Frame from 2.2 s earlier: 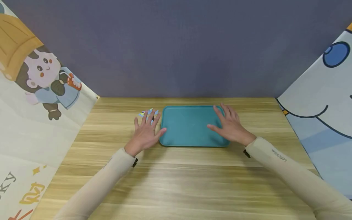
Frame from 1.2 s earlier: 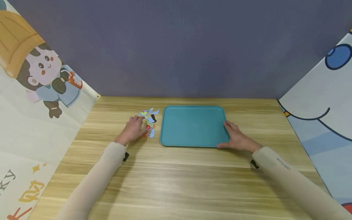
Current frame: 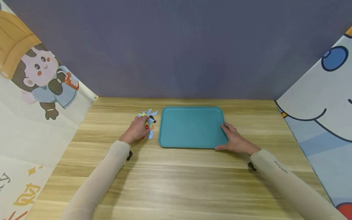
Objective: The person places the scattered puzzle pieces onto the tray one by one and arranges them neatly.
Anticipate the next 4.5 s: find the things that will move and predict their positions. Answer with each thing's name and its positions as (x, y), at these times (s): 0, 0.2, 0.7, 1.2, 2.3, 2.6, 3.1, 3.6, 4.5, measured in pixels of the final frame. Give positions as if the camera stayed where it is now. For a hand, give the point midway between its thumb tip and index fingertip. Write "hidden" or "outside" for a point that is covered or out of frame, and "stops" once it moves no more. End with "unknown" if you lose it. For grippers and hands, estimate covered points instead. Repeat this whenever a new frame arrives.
red and yellow-green puzzle piece: (147, 126) (148, 126) (148, 126) (147, 125) (157, 120) (163, 117) (170, 115) stops
left hand: (151, 124) (151, 125) (150, 127) (148, 128) (158, 121) (163, 119) (169, 119) (169, 115) (145, 121)

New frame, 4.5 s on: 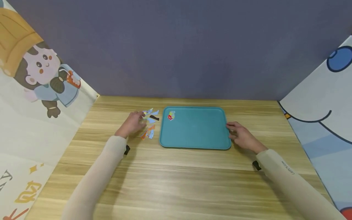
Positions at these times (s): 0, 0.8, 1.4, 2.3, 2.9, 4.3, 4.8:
blue strip puzzle piece with black back: (155, 118) (155, 118) (154, 118) (161, 113) (174, 114) (181, 115) (180, 116)
left hand: (146, 121) (151, 118) (155, 117) (165, 114) (178, 116) (181, 115) (161, 115)
right hand: (230, 131) (230, 131) (230, 131) (230, 131) (231, 131) (228, 137) (228, 140)

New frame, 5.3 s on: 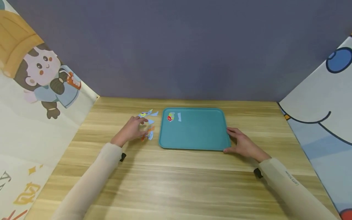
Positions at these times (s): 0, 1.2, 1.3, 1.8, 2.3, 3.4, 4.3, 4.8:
orange and blue puzzle piece: (144, 138) (145, 127) (149, 126) (164, 118) (172, 115) hidden (187, 117) (186, 116)
left hand: (148, 128) (148, 130) (150, 128) (164, 121) (173, 117) (185, 117) (189, 114) (179, 117)

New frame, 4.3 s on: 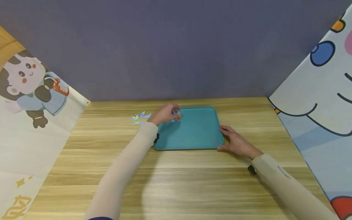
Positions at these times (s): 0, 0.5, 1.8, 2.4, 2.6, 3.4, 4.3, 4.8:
small light blue puzzle piece: (144, 138) (144, 138) (144, 138) (145, 137) (145, 137) (155, 126) (170, 119) (178, 116)
left hand: (181, 114) (171, 118) (147, 137) (147, 138) (148, 138) (157, 127) (172, 119) (181, 117)

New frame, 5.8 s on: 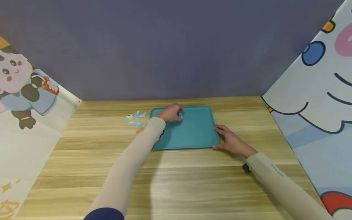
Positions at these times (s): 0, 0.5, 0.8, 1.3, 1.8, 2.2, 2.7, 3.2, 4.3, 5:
small orange puzzle piece: (140, 130) (140, 130) (140, 130) (140, 130) (140, 130) (140, 130) hidden hidden (141, 130) (146, 124)
left hand: (185, 116) (183, 114) (174, 111) (157, 112) (144, 118) (140, 123) (142, 129) (142, 130) (142, 130) (148, 126)

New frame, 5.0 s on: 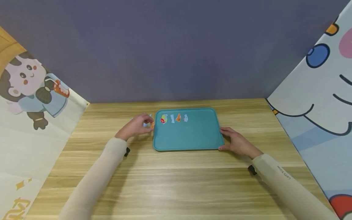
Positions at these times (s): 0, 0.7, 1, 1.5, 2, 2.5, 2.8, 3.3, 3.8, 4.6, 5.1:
small orange puzzle piece: (152, 125) (168, 119) (173, 116) (181, 116) (189, 117) (193, 118) stops
left hand: (154, 127) (169, 120) (175, 118) (183, 117) (191, 119) (195, 120) (196, 120) (189, 115) (179, 118) (153, 122) (145, 124)

